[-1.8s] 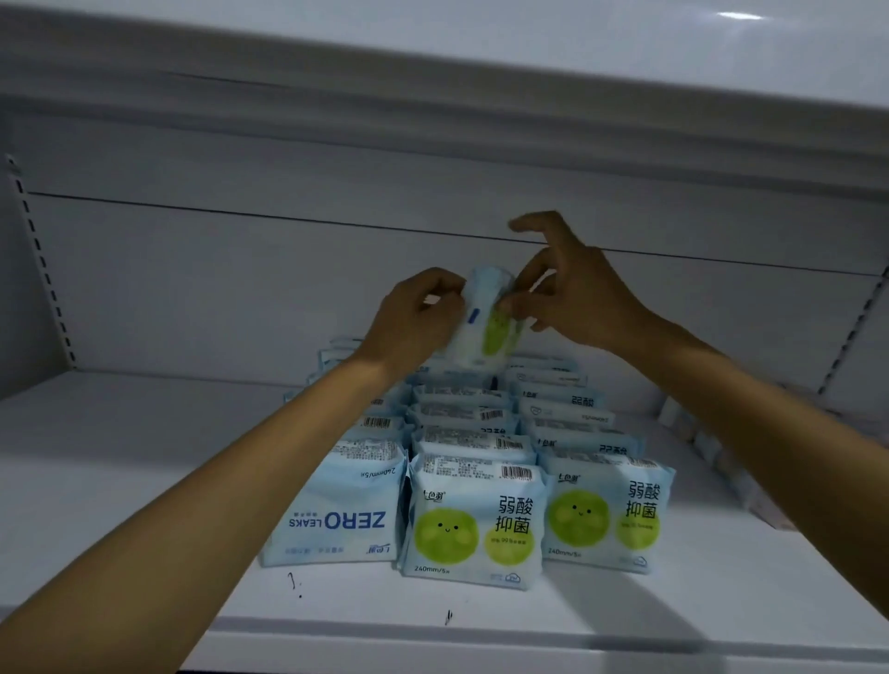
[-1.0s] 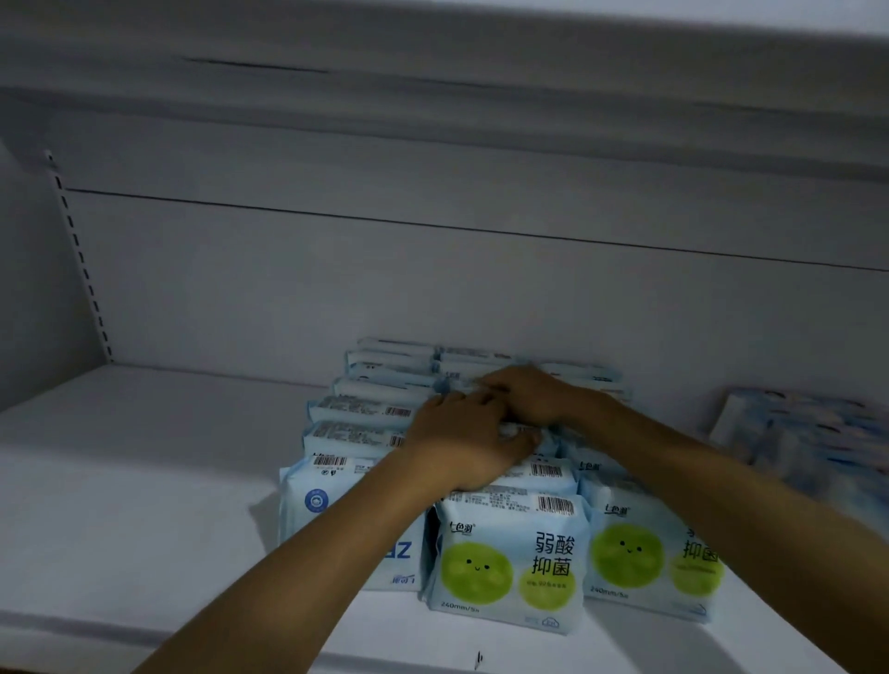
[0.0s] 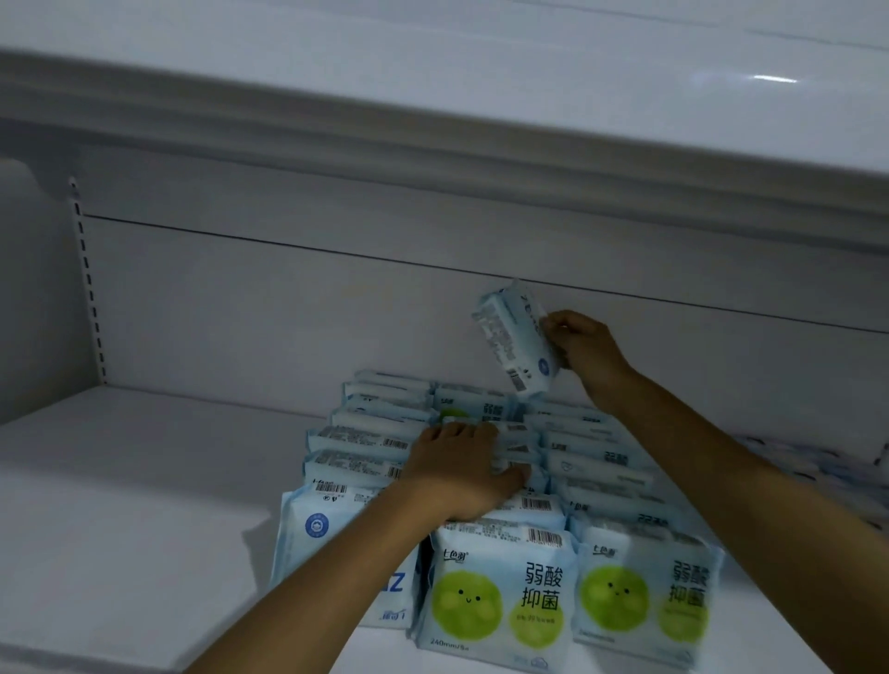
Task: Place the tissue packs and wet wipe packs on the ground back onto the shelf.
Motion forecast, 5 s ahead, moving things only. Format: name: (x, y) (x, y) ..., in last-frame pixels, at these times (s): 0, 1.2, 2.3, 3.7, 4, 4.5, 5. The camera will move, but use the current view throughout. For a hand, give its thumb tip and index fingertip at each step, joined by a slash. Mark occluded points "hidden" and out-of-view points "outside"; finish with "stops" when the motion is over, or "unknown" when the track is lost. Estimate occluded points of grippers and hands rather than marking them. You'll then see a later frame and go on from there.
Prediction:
light blue wipe pack with green smiley: (517, 341) (466, 406) hidden hidden hidden hidden hidden
light blue wipe pack with green smiley: (344, 553) (344, 553) (344, 553) (330, 499) (346, 551) stops
light blue wipe pack with green smiley: (375, 424) (375, 424) (375, 424) (375, 424) (375, 424) (380, 424) (368, 346)
left hand: (527, 464)/(497, 420) (524, 463)/(500, 425) (317, 370)/(340, 357) (176, 401)/(244, 399) (282, 398)/(306, 395) (309, 408)/(323, 409) (288, 389)/(282, 359)
right hand: (542, 325)/(535, 330) (485, 420)/(487, 385) (422, 401)/(402, 406) (320, 498)/(356, 463) (325, 523)/(361, 487) (379, 414)/(390, 412) (386, 305)/(393, 322)

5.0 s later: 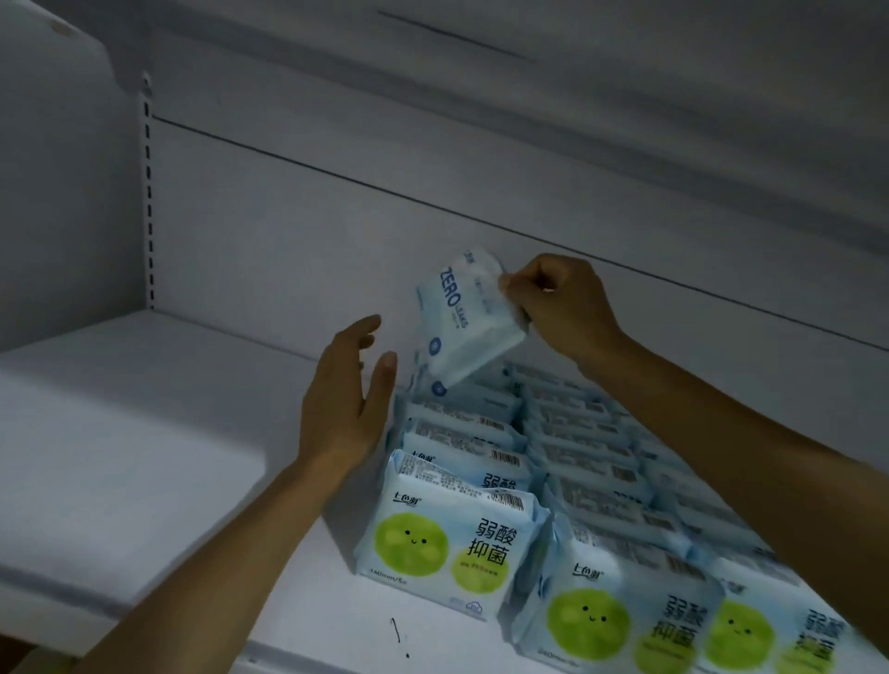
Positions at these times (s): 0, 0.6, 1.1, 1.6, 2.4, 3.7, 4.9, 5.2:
light blue wipe pack with green smiley: (469, 317) (345, 307) (375, 333) (465, 355) (450, 401) (462, 402) stops
light blue wipe pack with green smiley: (465, 395) (465, 395) (465, 395) (465, 395) (465, 395) (390, 321) (460, 385) (460, 385)
light blue wipe pack with green smiley: (458, 368) (458, 368) (458, 368) (458, 368) (458, 368) (458, 368) (449, 335) (409, 316)
left hand: (388, 352)/(375, 317) (339, 320)/(345, 317) (382, 349)/(354, 311) (387, 358)/(389, 340) (390, 369)/(383, 434) (388, 356)/(370, 332) (364, 356)/(355, 339) (386, 365)/(325, 298)
right hand: (503, 275)/(513, 296) (376, 364)/(375, 298) (403, 325)/(356, 288) (479, 354)/(496, 333) (480, 401)/(452, 401) (416, 325)/(413, 285) (469, 309)/(474, 320) (443, 278)/(457, 297)

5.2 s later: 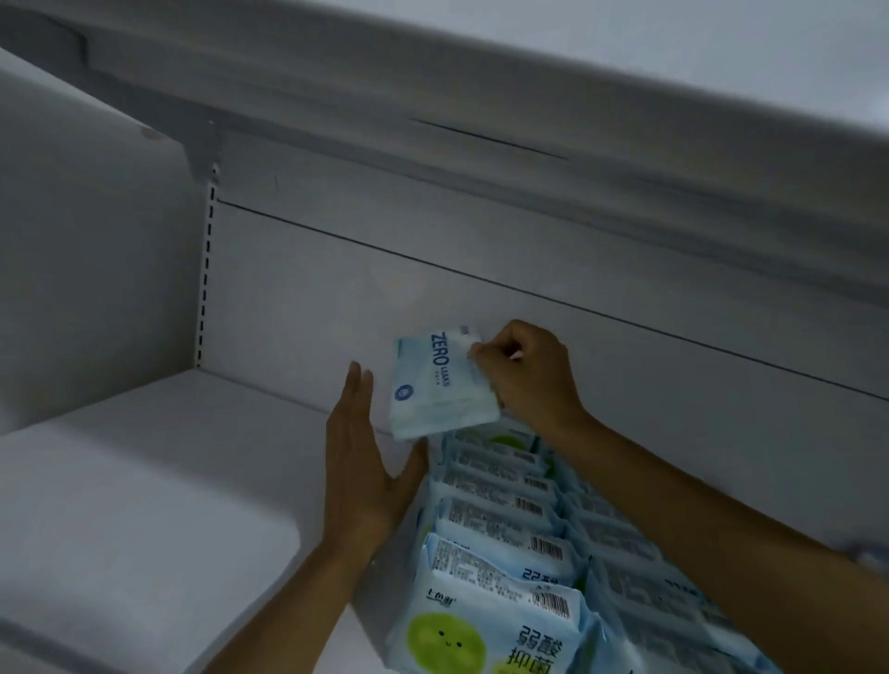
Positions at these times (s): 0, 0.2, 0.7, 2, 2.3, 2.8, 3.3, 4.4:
light blue wipe pack with green smiley: (443, 382) (385, 393) (402, 390) (452, 379) (383, 420) (379, 422) (348, 357) (502, 380)
left hand: (421, 431)/(365, 366) (393, 417)/(369, 396) (376, 410)/(388, 387) (423, 441)/(438, 421) (385, 455)/(377, 418) (382, 443)/(362, 413) (373, 394)/(346, 369) (461, 438)/(467, 430)
right hand: (476, 345)/(490, 364) (455, 345)/(446, 369) (428, 412)/(434, 358) (486, 404)/(464, 364) (440, 413)/(429, 395) (386, 411)/(402, 399) (380, 340)/(374, 334) (510, 386)/(528, 353)

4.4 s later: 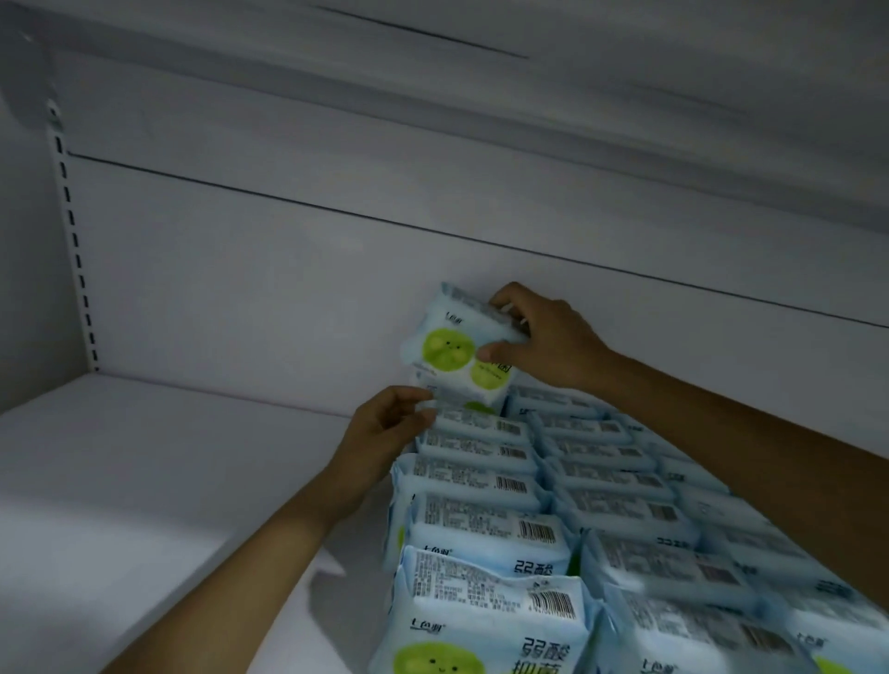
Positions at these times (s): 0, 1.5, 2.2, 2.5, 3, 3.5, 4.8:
light blue wipe pack with green smiley: (486, 625) (486, 625) (486, 625) (486, 625) (486, 625) (486, 625) (487, 657)
light blue wipe pack with green smiley: (465, 347) (463, 401) stops
light blue wipe pack with green smiley: (463, 396) (384, 345) (388, 348) (427, 383) (456, 298) (454, 379) (459, 381)
left hand: (425, 415)/(432, 406) (390, 370)/(377, 335) (373, 376)/(359, 337) (419, 387)/(423, 349) (416, 383)/(361, 320) (385, 381)/(430, 402) (396, 493)/(478, 497)
right hand: (475, 351)/(490, 311) (415, 277)/(421, 308) (368, 385)/(356, 292) (395, 298)/(402, 274) (457, 262)/(451, 233) (482, 394)/(495, 390) (680, 510)/(611, 441)

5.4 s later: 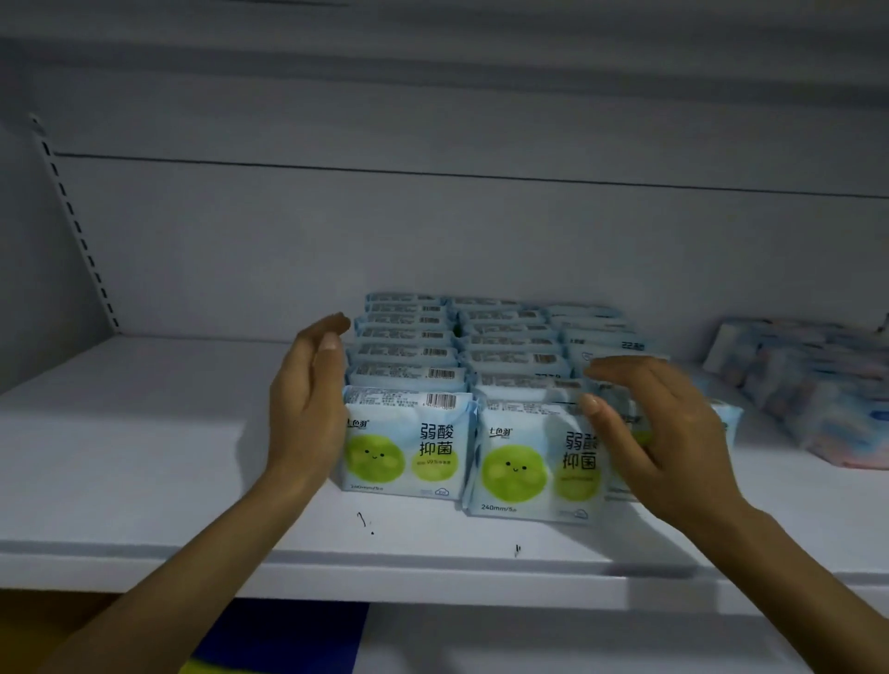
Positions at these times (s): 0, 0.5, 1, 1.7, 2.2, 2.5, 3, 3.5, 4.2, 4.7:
light blue wipe pack with green smiley: (606, 354) (606, 354) (606, 354) (624, 347) (673, 304) (698, 277) (688, 339) (677, 353) (681, 334) (681, 334)
light blue wipe pack with green smiley: (592, 324) (592, 324) (592, 324) (592, 324) (592, 324) (592, 324) (592, 324) (592, 324) (607, 324) (683, 289)
left hand: (334, 338)/(350, 318) (592, 480)/(565, 395) (716, 446)/(683, 390) (706, 389)/(654, 388) (715, 367)/(647, 369) (706, 312)/(631, 320) (655, 355)/(623, 287) (653, 350)/(627, 354) (639, 357)/(629, 332) (638, 355)/(628, 333)
right hand: (591, 389)/(587, 371) (581, 464)/(602, 402) (723, 415)/(730, 388) (648, 347)/(665, 341) (693, 323)/(689, 327) (692, 331)/(695, 342) (676, 341)/(687, 329) (666, 356)/(659, 357) (608, 338)/(611, 311) (662, 311)/(681, 296)

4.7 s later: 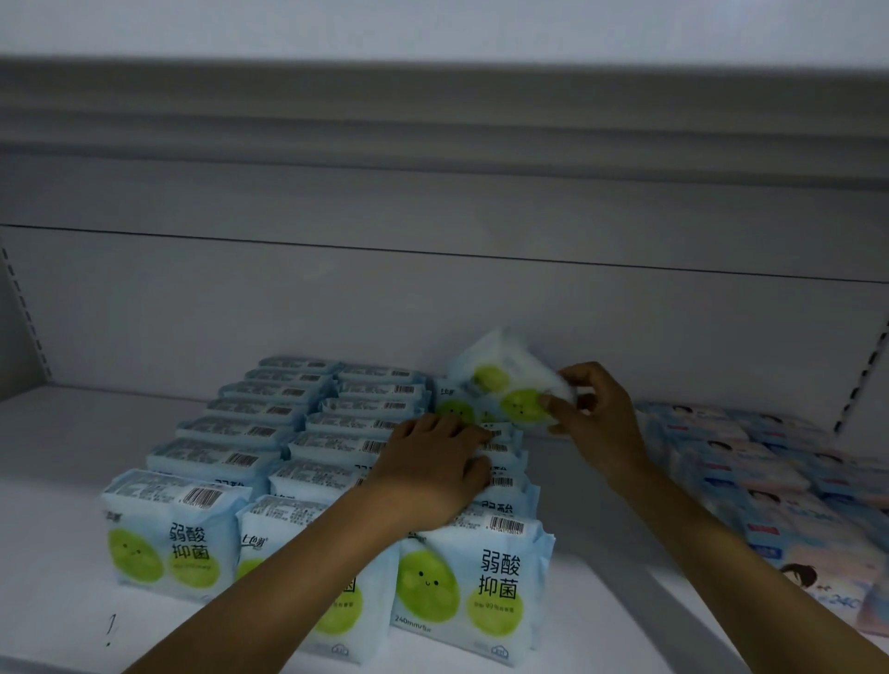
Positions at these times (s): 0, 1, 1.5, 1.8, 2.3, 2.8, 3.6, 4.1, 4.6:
light blue wipe pack with green smiley: (510, 381) (479, 406) (468, 402) stops
light blue wipe pack with green smiley: (313, 578) (313, 578) (313, 578) (313, 578) (313, 578) (313, 578) (315, 565) (282, 576) (285, 561)
light blue wipe pack with green smiley: (468, 584) (468, 584) (468, 584) (468, 584) (470, 558) (467, 544) (463, 532) (447, 542) (427, 553)
left hand: (486, 448)/(493, 419) (486, 451)/(492, 421) (485, 447)/(492, 421) (488, 444)/(491, 423) (480, 587)/(530, 445) (504, 592)/(516, 420) (342, 656)/(367, 477) (275, 578)/(262, 448) (275, 543)/(274, 465)
right hand: (542, 395)/(555, 381) (492, 403)/(506, 411) (524, 468)/(514, 458) (523, 447)/(510, 436) (504, 426)/(489, 428) (520, 411)/(471, 414) (397, 532)/(436, 473) (361, 543)/(382, 487) (296, 563)/(349, 491)

